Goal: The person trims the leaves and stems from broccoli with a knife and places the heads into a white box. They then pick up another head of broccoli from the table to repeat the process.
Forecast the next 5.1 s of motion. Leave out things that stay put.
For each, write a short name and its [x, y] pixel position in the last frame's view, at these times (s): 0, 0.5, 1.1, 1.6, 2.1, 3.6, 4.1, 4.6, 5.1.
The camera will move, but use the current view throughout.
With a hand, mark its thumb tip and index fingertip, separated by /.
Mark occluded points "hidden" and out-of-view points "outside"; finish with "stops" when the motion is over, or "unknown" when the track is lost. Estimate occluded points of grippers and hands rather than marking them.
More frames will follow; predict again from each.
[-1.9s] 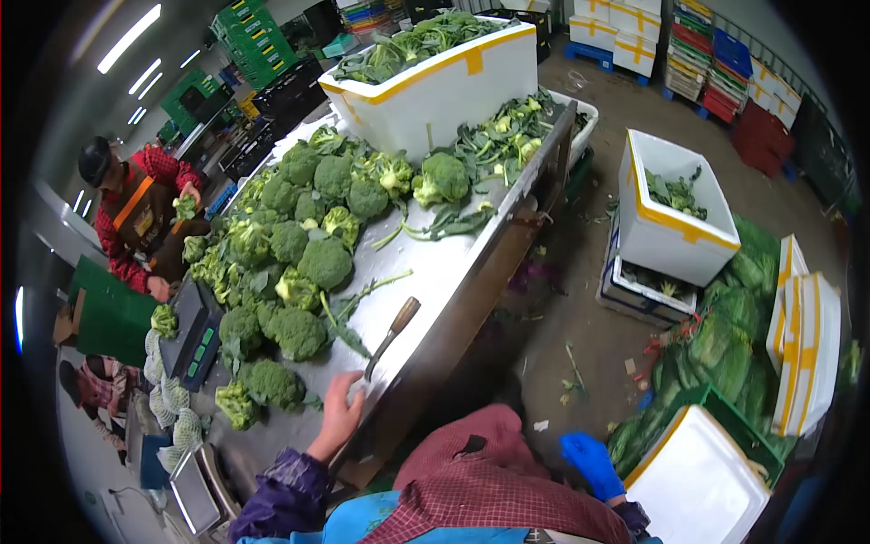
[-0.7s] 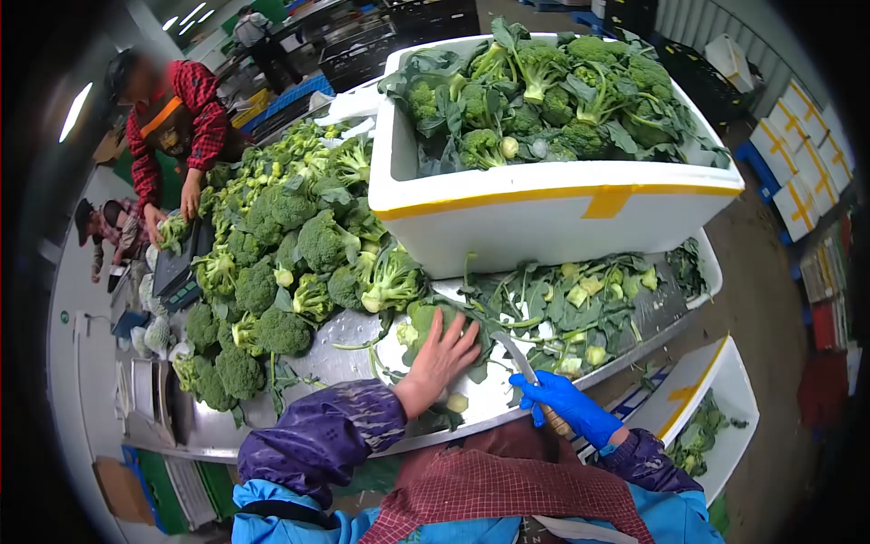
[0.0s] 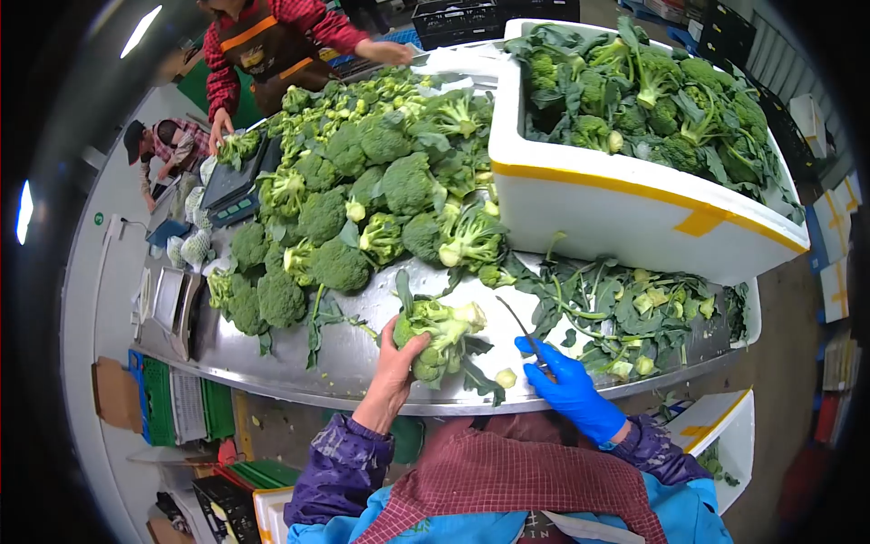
curved knife with wooden handle: [531, 345] [499, 354] [488, 345] [495, 345] [482, 310] [456, 397] [465, 359] [633, 329] [689, 318]
broccoli head: [438, 337] [437, 346] [399, 345] [391, 348] [388, 339] [355, 313] [250, 258] stops
bunch of cut broccoli leaves: hidden hidden hidden hidden hidden [435, 342] [458, 341] [614, 318] [662, 312]
left hand: [427, 335]/[404, 317] [437, 344]/[409, 333] [403, 367]/[368, 327] [391, 383]/[349, 332] [364, 347]/[366, 319] [305, 313]/[332, 303] [239, 276]/[219, 275] [238, 284]/[220, 283] [232, 287]/[218, 270]
right hand: [528, 369]/[524, 337] [500, 363]/[499, 349] [484, 355]/[487, 345] [498, 351]/[495, 334] [479, 349]/[480, 320] [436, 367]/[434, 384] [470, 374]/[476, 373] [634, 345]/[631, 339] [693, 333]/[688, 322]

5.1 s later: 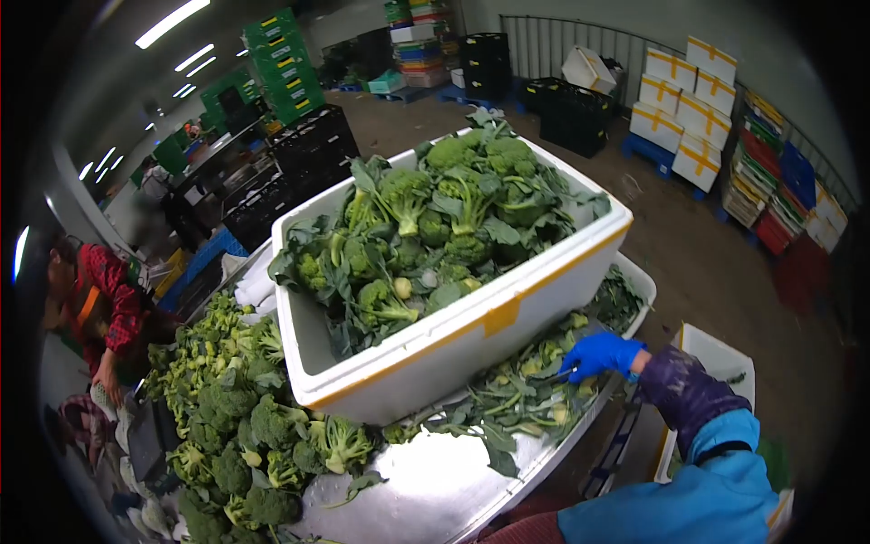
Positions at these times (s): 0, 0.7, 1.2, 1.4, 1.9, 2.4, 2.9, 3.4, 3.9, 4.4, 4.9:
curved knife with wooden handle: [560, 373] [410, 169] [384, 157] [344, 183] [361, 512] [366, 494] [399, 476] [414, 453] outside [396, 448] [394, 513]
broccoli head: [404, 197] [401, 198] [402, 194] [370, 224] [367, 501] [381, 499] [397, 494] [406, 465] [392, 508] [404, 510] [402, 524]
left hand: outside outside outside [304, 537]/[292, 524] [330, 543]/[335, 514] outside/[338, 506] [381, 543]/[358, 508] outside/[315, 538] [370, 531]/[365, 507] [382, 539]/[368, 514] outside/[350, 522]
right hand: [572, 381]/[564, 373] [420, 196]/[407, 174] [400, 190]/[392, 152] [373, 243]/[345, 182] [375, 530]/[321, 501] [362, 533]/[350, 481] [388, 508]/[384, 481] [397, 496]/[387, 454] [420, 537]/[378, 534] [422, 451]/[407, 444] [413, 518]/[409, 501]

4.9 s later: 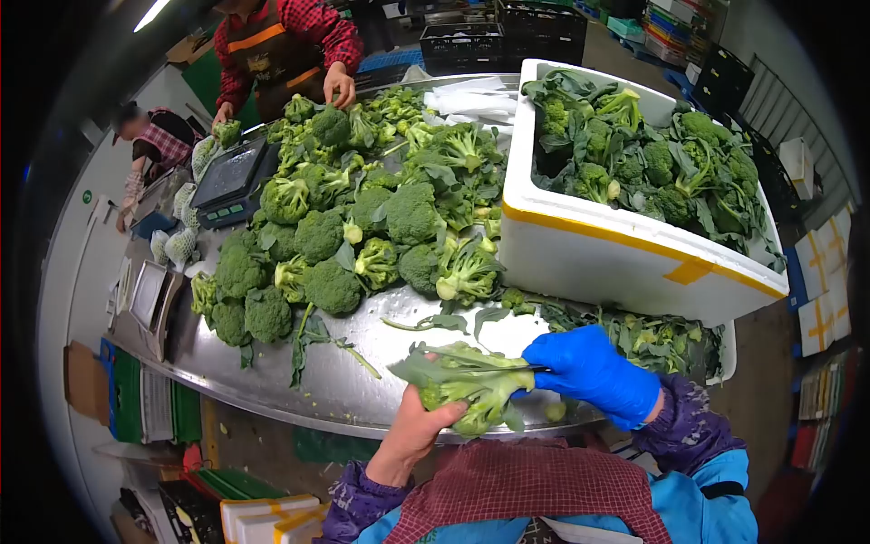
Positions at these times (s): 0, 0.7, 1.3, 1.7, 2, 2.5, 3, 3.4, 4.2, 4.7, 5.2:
curved knife with wooden handle: [510, 367] [530, 331] [541, 386] [531, 328] [546, 316] [671, 169] [616, 83] [632, 64] [562, 252] [550, 397] [542, 330]
broccoli head: [469, 385] [447, 372] [486, 335] [469, 342] [424, 299] [395, 122] [395, 122] [395, 122] hidden hidden hidden
broccoli head with long leaves: [618, 107] [618, 107] [618, 107] [618, 107] [618, 107] [618, 107] [613, 103] [639, 96] [500, 318] [476, 365] [481, 354]
left hand: [465, 403]/[443, 351] [454, 396]/[417, 345] [445, 377]/[427, 332] [465, 384]/[422, 322] [385, 314]/[400, 294] [388, 279]/[385, 264] [391, 336]/[386, 324] [410, 335]/[407, 325] [432, 356]/[445, 329] [467, 393]/[429, 347] [488, 408]/[435, 337]
right hand: [526, 383]/[535, 364] [557, 340]/[549, 326] [526, 328]/[503, 345] [517, 335]/[494, 339] [528, 335]/[508, 331] [665, 202]/[647, 194] [626, 102]/[625, 86] [652, 97]/[655, 75] [545, 262]/[535, 287] [533, 337]/[512, 354] [523, 337]/[512, 348]

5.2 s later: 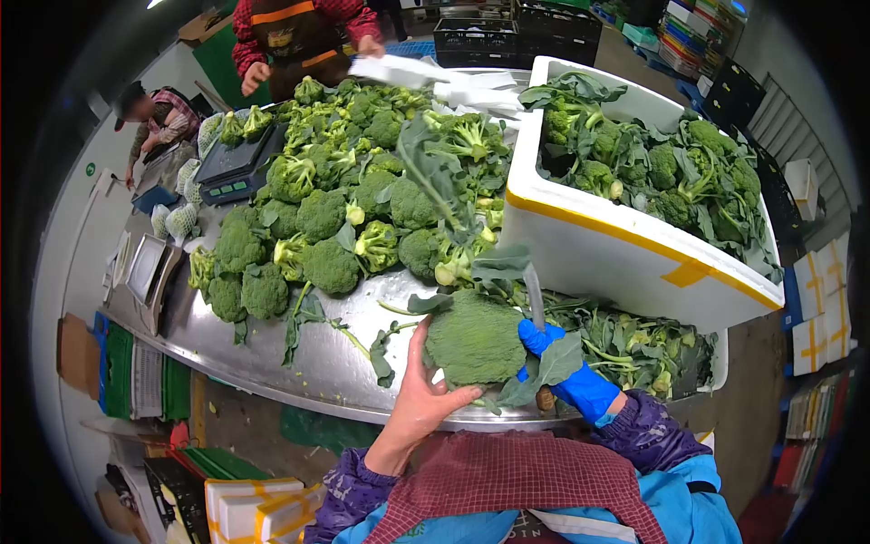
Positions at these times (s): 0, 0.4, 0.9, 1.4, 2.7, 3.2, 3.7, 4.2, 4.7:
curved knife with wooden handle: [538, 320] [513, 326] [600, 262] [488, 344] [519, 295] [528, 377] [507, 311] [608, 259] [717, 145]
broccoli head with long leaves: [476, 339] [480, 349] [471, 364] [465, 365] [432, 358] [503, 312] [439, 322] [351, 196] hidden
left hand: [480, 391]/[432, 318] [496, 391]/[446, 319] [460, 370]/[442, 335] [458, 373]/[447, 338] [443, 382]/[401, 324] [447, 360]/[438, 318] [403, 336]/[416, 309] [367, 222]/[365, 206] [395, 267]/[388, 255]
right hand: [519, 324]/[507, 336] [500, 340]/[488, 345] [567, 272]/[545, 296] [517, 335]/[501, 310] [533, 317]/[529, 294] [517, 304]/[495, 305] [489, 320]/[476, 295] [602, 285]/[570, 283] [708, 161]/[717, 153]

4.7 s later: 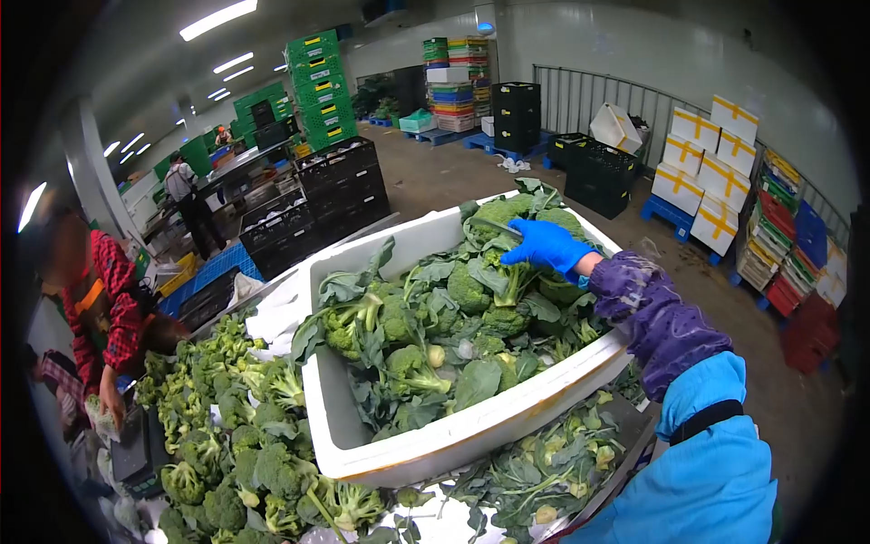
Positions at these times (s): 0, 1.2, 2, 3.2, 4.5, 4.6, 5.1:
curved knife with wooden handle: [506, 228] outside [433, 540] outside outside outside [420, 528]
leafy broccoli head: [517, 269] outside outside outside outside outside [271, 500]
left hand: outside/[287, 542] outside outside outside outside outside outside/[231, 526]
right hand: [505, 257]/[511, 234] outside outside outside outside outside outside/[428, 537]

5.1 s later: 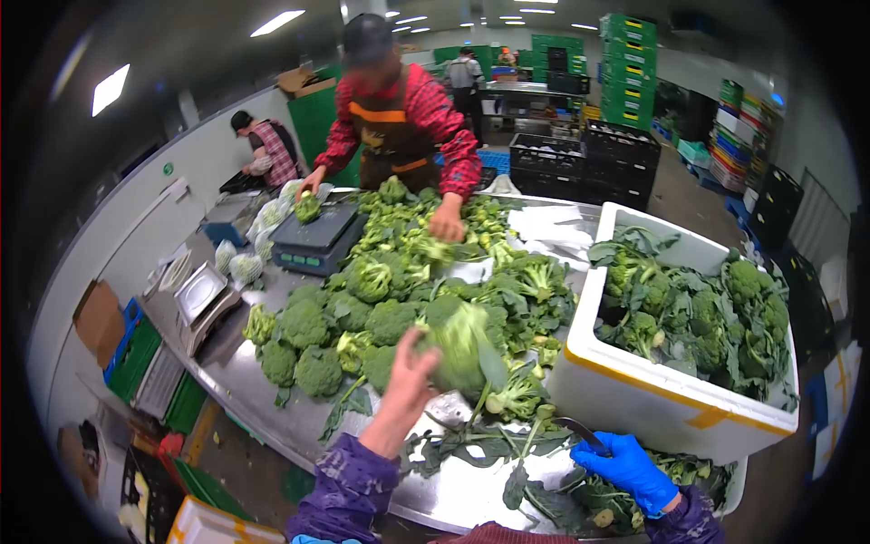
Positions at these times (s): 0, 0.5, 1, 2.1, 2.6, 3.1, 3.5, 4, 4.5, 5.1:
curved knife with wooden handle: [587, 437] [741, 338] [780, 286] [563, 434] [557, 448] [601, 435] [699, 395] [566, 425] [515, 462] [629, 393]
leafy broccoli head: [458, 343] [484, 329] stops
leafy broccoli head: [774, 313] [774, 313] [756, 302] [471, 447] [478, 466] [522, 460] [487, 467] [493, 472] [505, 479] [503, 450]
left hand: [440, 359]/[424, 334] [460, 394]/[455, 382] [473, 430]/[469, 421] [442, 453]/[473, 451] [459, 453]/[479, 449] [465, 454]/[496, 447] [476, 462]/[486, 452] [488, 476]/[486, 451] [518, 489]/[499, 443] [487, 447]/[491, 427]
right hand: [580, 454]/[579, 449] [734, 373]/[726, 366] [769, 326]/[784, 295] [522, 472]/[532, 415] [512, 484]/[512, 446] [561, 441]/[547, 456] [631, 419]/[627, 418] [570, 446]/[567, 429] [525, 475]/[535, 456] [608, 418]/[588, 426]

